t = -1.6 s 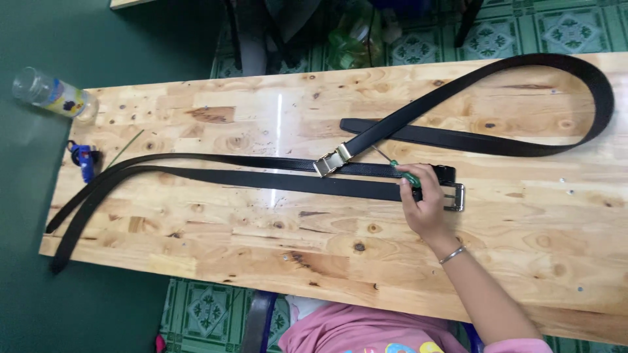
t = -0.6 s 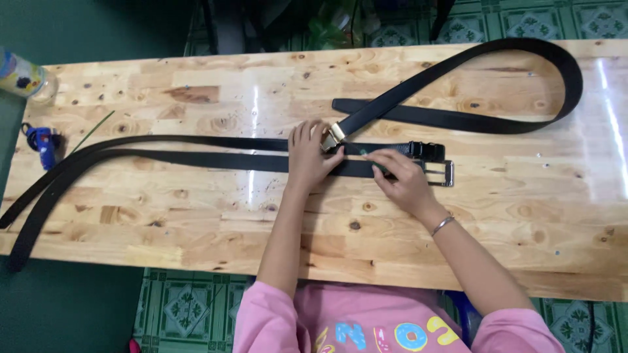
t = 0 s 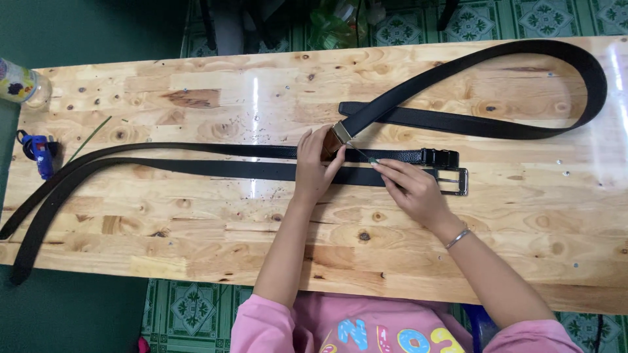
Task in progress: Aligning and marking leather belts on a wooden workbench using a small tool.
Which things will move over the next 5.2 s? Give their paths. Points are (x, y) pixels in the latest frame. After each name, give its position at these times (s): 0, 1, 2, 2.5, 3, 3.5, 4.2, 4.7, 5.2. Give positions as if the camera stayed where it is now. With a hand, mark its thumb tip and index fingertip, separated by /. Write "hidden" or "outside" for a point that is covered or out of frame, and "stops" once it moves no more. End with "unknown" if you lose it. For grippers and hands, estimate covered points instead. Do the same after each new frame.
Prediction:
black belt with gold buckle: (455, 65) (466, 67) (467, 70) (469, 72) (467, 70) (467, 69) (469, 68) stops
green-handled screwdriver: (374, 162) (386, 168) (385, 172) (386, 174) (386, 172) (388, 170) stops
left hand: (346, 148)/(332, 126) (354, 158)/(341, 135) (358, 166)/(340, 141) (360, 171)/(343, 144) (360, 165)/(341, 141) (362, 162)/(346, 138) (369, 166)/(354, 143) (370, 166)/(358, 143) (370, 167)/(359, 145)
right hand: (384, 176)/(373, 168) (389, 174)/(383, 160) (387, 178)/(382, 166) (383, 180)/(381, 169) (384, 180)/(385, 167) stops

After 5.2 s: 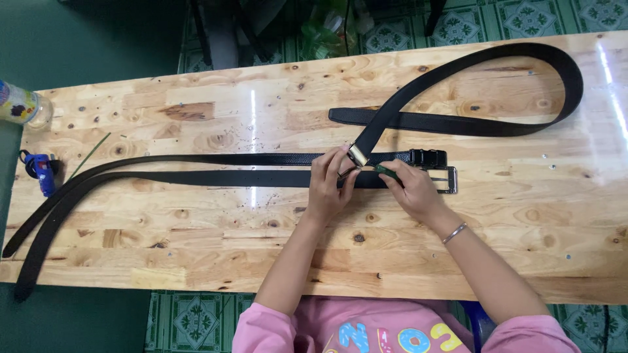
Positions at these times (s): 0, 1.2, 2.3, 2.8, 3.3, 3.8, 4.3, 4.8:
green-handled screwdriver: (380, 169) (391, 161) (396, 157) (392, 159) (377, 168) (382, 161) (388, 157) (379, 170)
left hand: (359, 169)/(347, 148) (350, 158)/(346, 140) (360, 166)/(354, 158) (359, 165)/(349, 151) (358, 165)/(340, 146) (336, 159)/(321, 141) (340, 155)/(323, 136) (337, 151)/(322, 131)
right hand: (382, 175)/(378, 166) (393, 167)/(388, 163) (398, 163)/(390, 161) (389, 165)/(386, 161) (378, 174)/(372, 162) (383, 168)/(377, 155) (393, 168)/(393, 157) (382, 179)/(381, 170)

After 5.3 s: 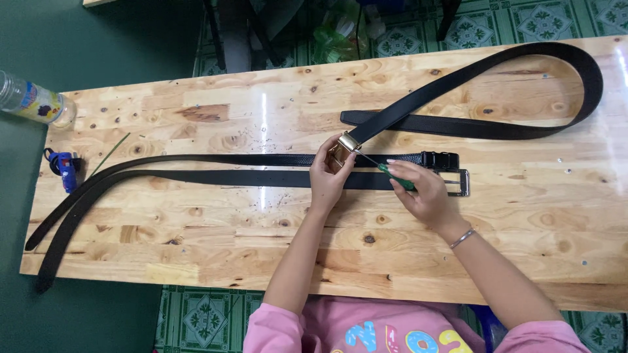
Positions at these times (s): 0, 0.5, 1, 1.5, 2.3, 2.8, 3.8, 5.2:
left hand: (357, 155)/(341, 134) (358, 156)/(342, 135) (363, 161)/(348, 141) (365, 162)/(350, 142) (364, 162)/(347, 141) (373, 165)/(356, 140) (367, 161)/(351, 138) (361, 158)/(342, 135)
right hand: (387, 180)/(386, 172) (385, 178)/(386, 170) (390, 175)/(387, 169) (390, 174)/(388, 159) (391, 178)/(389, 170) (389, 176)/(386, 164) (393, 172)/(390, 162) (394, 170)/(392, 163)

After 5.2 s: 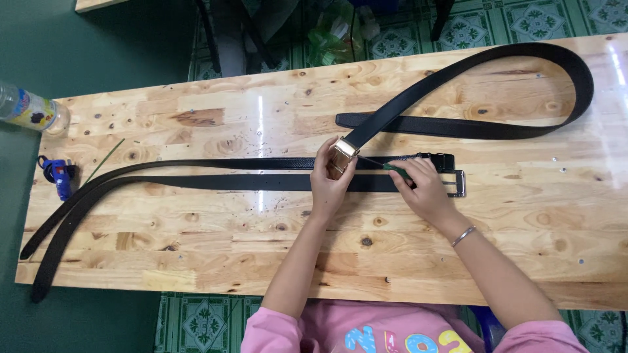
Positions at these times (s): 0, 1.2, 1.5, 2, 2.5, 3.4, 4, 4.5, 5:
left hand: (357, 161)/(338, 138) (364, 162)/(341, 138) (363, 163)/(342, 138) (364, 164)/(343, 139) (359, 167)/(345, 143) (362, 166)/(344, 143) (370, 170)/(352, 147) (366, 165)/(347, 143) (363, 161)/(344, 140)
right hand: (391, 172)/(388, 165) (389, 174)/(386, 165) (390, 175)/(387, 165) (390, 175)/(387, 166) (388, 177)/(386, 168) (386, 182)/(392, 180) (385, 180)/(385, 168) stops

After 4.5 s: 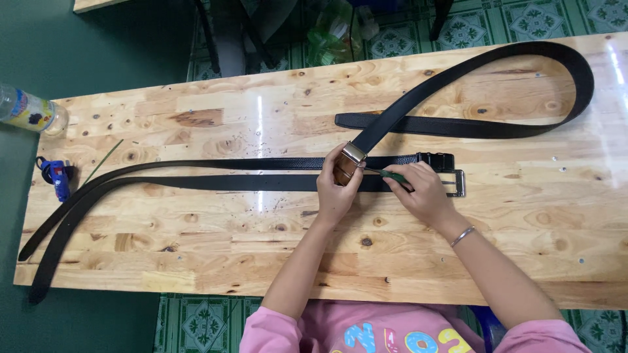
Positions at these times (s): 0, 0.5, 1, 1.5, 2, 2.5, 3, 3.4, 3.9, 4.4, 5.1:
green-handled screwdriver: (385, 173) (387, 168) (386, 170) (386, 170) (388, 170) (407, 160) (397, 159) stops
left hand: (366, 165)/(347, 143) (362, 161)/(343, 140) (361, 162)/(344, 140) (362, 163)/(342, 139) (358, 163)/(350, 148) (361, 164)/(350, 152) (355, 160)/(349, 142) (356, 162)/(352, 144) (361, 164)/(353, 146) (361, 164)/(353, 146) (360, 165)/(368, 155)
right hand: (385, 178)/(384, 167) (388, 174)/(386, 164) (388, 175)/(384, 165) (387, 175)/(383, 165) (389, 175)/(386, 166) (408, 170)/(402, 159) (400, 168)/(396, 160) stops

